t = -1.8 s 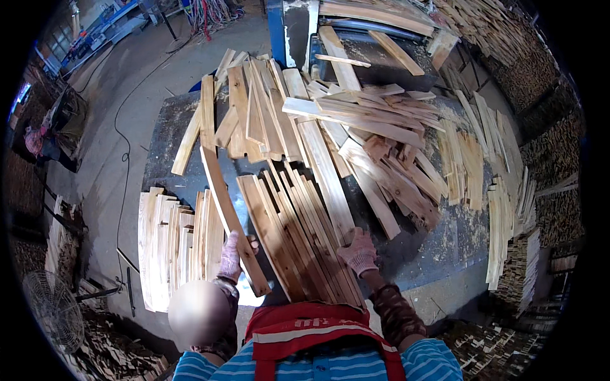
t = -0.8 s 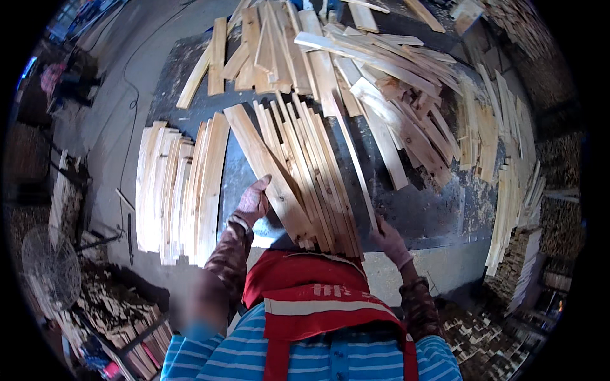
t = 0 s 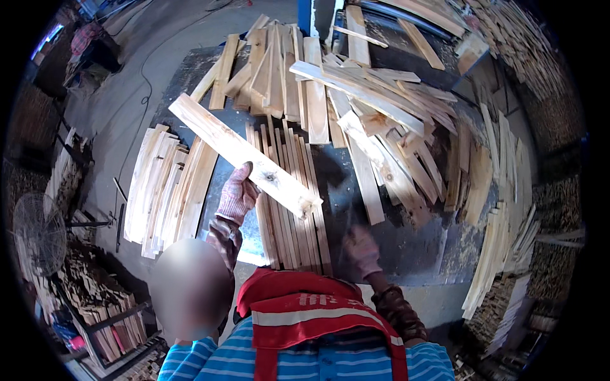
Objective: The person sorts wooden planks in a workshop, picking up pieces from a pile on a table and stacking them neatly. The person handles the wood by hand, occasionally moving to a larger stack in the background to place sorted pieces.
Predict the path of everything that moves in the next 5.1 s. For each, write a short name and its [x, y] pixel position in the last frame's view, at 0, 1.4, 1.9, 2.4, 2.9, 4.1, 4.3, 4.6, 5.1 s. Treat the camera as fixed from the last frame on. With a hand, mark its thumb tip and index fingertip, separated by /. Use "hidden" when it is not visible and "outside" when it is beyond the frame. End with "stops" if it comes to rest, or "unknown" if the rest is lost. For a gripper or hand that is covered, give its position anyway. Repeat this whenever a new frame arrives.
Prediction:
pale plank with dark knots: [246, 155] [219, 205] [223, 200] [244, 194] [251, 169] stops
wide plank with wavy grain: [364, 181] [365, 182] [365, 195] [320, 167] [301, 152] [323, 156] [321, 157] [305, 157] [303, 162]
yellowish wooden plank: hidden hidden hidden [424, 136] [424, 136] [424, 136] [424, 136] [423, 127] [417, 173]
left hand: [245, 166]/[255, 161] [230, 183]/[236, 179] [238, 230]/[215, 218] [245, 207]/[246, 210] [303, 189]/[298, 175] [328, 205]/[319, 176] [323, 210]/[319, 179] [301, 206]/[294, 177] [290, 186]/[292, 172]
right hand: [347, 241]/[357, 230] [372, 235]/[383, 216] [374, 277]/[391, 257] [337, 253]/[361, 227] [308, 238]/[331, 214] [346, 218]/[349, 212] [381, 179]/[390, 178] [391, 135]/[411, 142] [392, 221]/[398, 212]

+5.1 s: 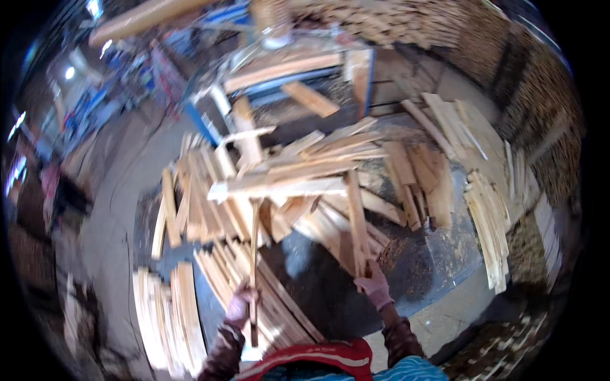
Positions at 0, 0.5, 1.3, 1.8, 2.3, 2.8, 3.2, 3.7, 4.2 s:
wide plank with wavy grain: [254, 267] [241, 288] [225, 304] [204, 309] [204, 309] [204, 309] [204, 309] hidden hidden
yellowish wooden plank: [357, 224] [352, 260] [259, 261] [255, 275] [248, 278] [154, 194] [181, 204] stops
tan wooden plank: hidden [291, 280] [291, 280] [291, 280] [291, 280] [306, 296] [302, 300] [269, 273] [269, 273]
left hand: [253, 290]/[252, 277] [247, 304]/[258, 293] [243, 318]/[238, 313] [252, 302]/[263, 290] [242, 315]/[257, 301] [159, 238]/[138, 224] [246, 275]/[238, 256] [251, 226]/[242, 211] [233, 220]/[228, 207]
right hand: [358, 275]/[363, 262] [349, 326]/[347, 311] [295, 331]/[291, 324] [320, 295]/[327, 269] [344, 320]/[358, 301] [362, 340]/[375, 316] [355, 344]/[361, 325] [286, 243]/[293, 232] [246, 230]/[260, 215]

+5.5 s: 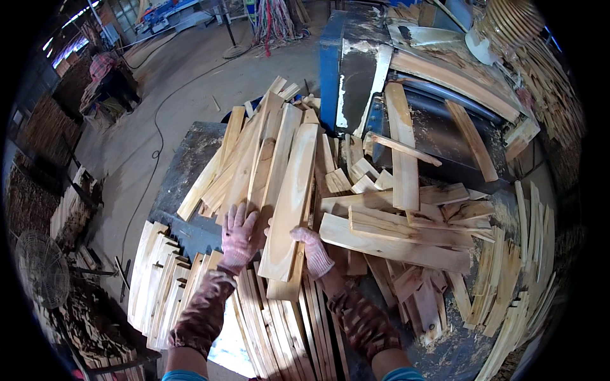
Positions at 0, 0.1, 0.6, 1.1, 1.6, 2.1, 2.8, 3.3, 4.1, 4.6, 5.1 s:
smooth cream plank: [291, 200] [286, 213] [256, 262] [241, 326] [228, 346] [211, 326] [209, 318] [209, 318] [218, 296] [221, 293] [248, 298]
knotty plank with rough end: [297, 243] [297, 259] [296, 302] [295, 290] [328, 317] [334, 327] [343, 340] stops
reddish tan plank: hidden hidden hidden hidden hidden hidden hidden hidden [423, 304] [407, 341] [402, 353]
left hand: [258, 234]/[254, 213] [257, 252]/[250, 232] [255, 301]/[258, 285] [236, 343]/[248, 338] [241, 364]/[252, 360] [209, 350]/[208, 350] [258, 325]/[242, 312] [273, 326]/[266, 320] [224, 309]/[207, 295] [222, 303]/[217, 297] [249, 295]/[246, 286]
right hand: [292, 232]/[287, 232] [290, 248]/[283, 247] [308, 288]/[291, 290] [309, 339]/[338, 307] [339, 353]/[365, 330] [346, 354]/[344, 345] [335, 362]/[340, 354] [331, 380]/[334, 371] [428, 281]/[418, 278] outside/[381, 380] [383, 368]/[385, 362]

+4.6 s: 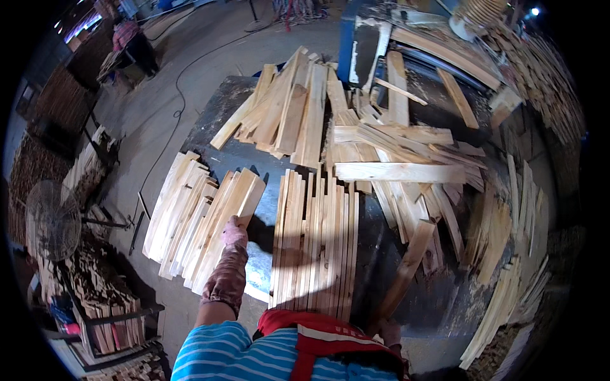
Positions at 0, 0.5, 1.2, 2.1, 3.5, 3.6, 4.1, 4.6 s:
smooth cream plank: [243, 214] [266, 222] [269, 219] [269, 219] hidden hidden hidden hidden
reddish tan plank: [408, 269] [403, 273] [412, 208] [324, 189] [272, 235] stops
broad light plank: [397, 89] [397, 89] [397, 89] [411, 86] [372, 181] [336, 172] [296, 79] [282, 86]
long whitish plank: [400, 172] [400, 172] [400, 172] [400, 172] [400, 172] [400, 172] [397, 173] [389, 187]
left hand: [242, 224]/[238, 219] [268, 217]/[265, 212] [382, 265]/[385, 249] [319, 216]/[326, 213] [330, 245]/[319, 222] [345, 244]/[345, 230] [297, 119]/[281, 103] [377, 256]/[376, 244]
right hand: [381, 321]/[382, 319] [386, 300]/[387, 297] [381, 273]/[383, 263] [408, 128]/[421, 110] [350, 262]/[373, 237] [338, 267]/[360, 239] [437, 177]/[441, 162] [404, 252]/[416, 240]

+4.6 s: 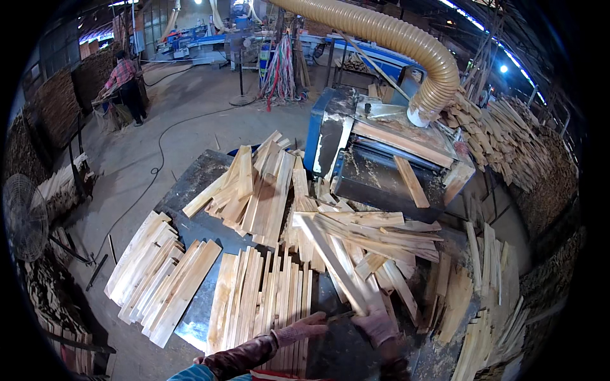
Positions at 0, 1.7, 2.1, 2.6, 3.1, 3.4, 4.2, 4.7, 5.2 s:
long whitish plank: [334, 265] [240, 243] [238, 231] [256, 287] [263, 291] [240, 290] [179, 301] stops
light tan plank: hidden [356, 283] [356, 283] [356, 283] [356, 283] [356, 283] [320, 286] [292, 297] [199, 290]
whitish plank with dark mark: hidden [385, 260] [393, 297] [376, 303] [374, 302] [361, 317] [361, 312] [367, 309] [364, 314]
left hand: [323, 324]/[324, 315] [230, 273]/[240, 274] [230, 230]/[239, 234] [254, 297]/[265, 296] [265, 306]/[272, 306] [237, 307]/[240, 306] [194, 313]/[191, 302] [272, 318]/[276, 311] [189, 322]/[191, 315]
right hand: [350, 321]/[362, 309] [368, 271]/[374, 263] [361, 330]/[373, 319] [365, 330]/[381, 326] [366, 330]/[369, 327] [347, 355]/[351, 351] [341, 337]/[341, 330] [328, 344]/[335, 342] [352, 337]/[350, 334]

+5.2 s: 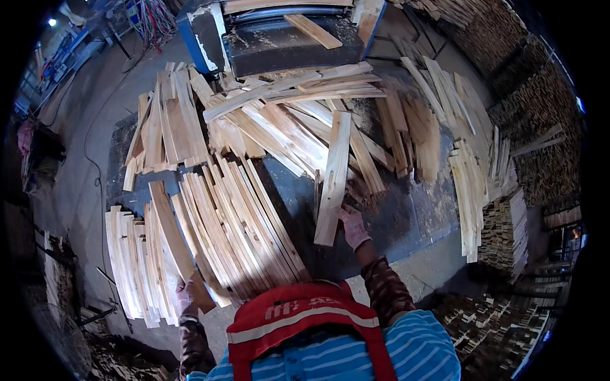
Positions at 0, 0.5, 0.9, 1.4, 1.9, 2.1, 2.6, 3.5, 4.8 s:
light tan plank: [176, 243] [197, 244] [196, 233] hidden hidden hidden hidden hidden hidden
whitish plank with dark mark: [334, 178] [312, 160] [246, 195] [196, 210] [192, 238] [187, 237] [189, 232] hidden hidden
pinkish knotty plank: hidden hidden [319, 153] [319, 153] [319, 153] [310, 147] [264, 183] [187, 241] hidden
golden streaked plank: hidden hidden hidden hidden hidden hidden [302, 146] [298, 169] [211, 208]
left hand: [191, 279]/[189, 272] [204, 269]/[200, 264] [216, 253]/[201, 243] [206, 232]/[207, 228] [198, 260]/[198, 259] [201, 255]/[199, 253] [276, 213]/[280, 207] [196, 259]/[202, 259] [211, 251]/[215, 245]
right hand: [335, 209]/[332, 206] [323, 198]/[315, 196] [271, 239]/[267, 240] [316, 217]/[323, 207] [346, 235]/[350, 228] [340, 182]/[348, 163] [282, 237]/[293, 218] [331, 206]/[310, 208] [342, 201]/[341, 201]

